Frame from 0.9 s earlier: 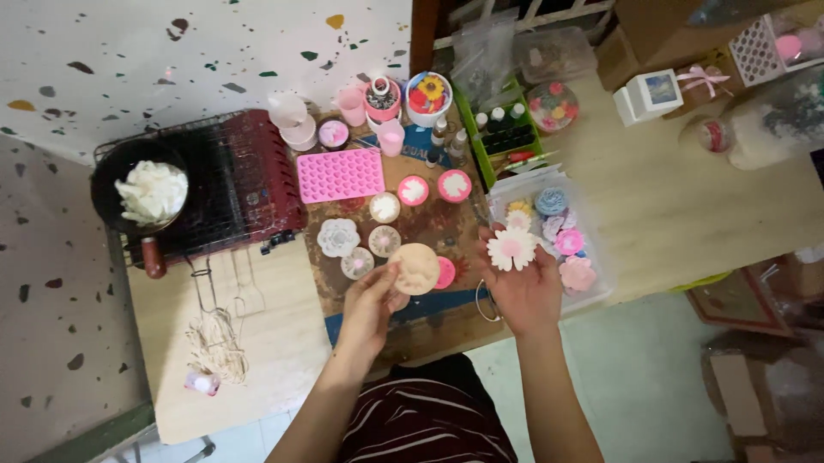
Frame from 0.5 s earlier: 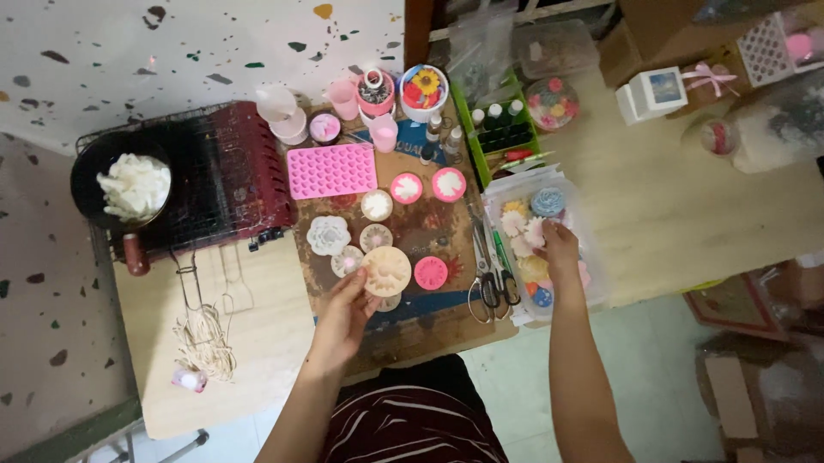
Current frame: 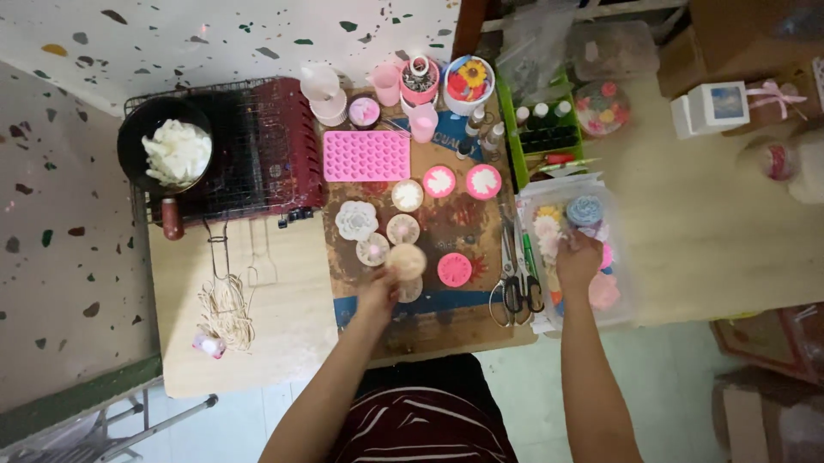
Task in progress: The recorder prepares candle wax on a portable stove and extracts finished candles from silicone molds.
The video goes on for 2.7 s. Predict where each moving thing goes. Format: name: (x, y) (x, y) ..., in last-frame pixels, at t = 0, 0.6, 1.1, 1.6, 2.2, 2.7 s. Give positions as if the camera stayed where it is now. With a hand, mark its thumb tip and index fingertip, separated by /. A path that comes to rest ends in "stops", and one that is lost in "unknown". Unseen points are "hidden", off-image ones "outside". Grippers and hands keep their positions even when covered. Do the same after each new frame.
round beige silicone mold: (406, 262) (441, 234) stops
round pink mold with white wax: (439, 181) (439, 181) (441, 181) (440, 193) (410, 284) (407, 323)
left hand: (396, 269)/(397, 267) (419, 272)/(415, 265) (366, 308)/(377, 321) (380, 282)/(393, 284) (414, 286)/(419, 274) (407, 326)/(419, 301)
right hand: (557, 242)/(568, 240) (450, 233)/(457, 228) (439, 192)/(456, 174) (448, 191)/(438, 191) (439, 271)/(437, 272) (453, 300)/(438, 287)

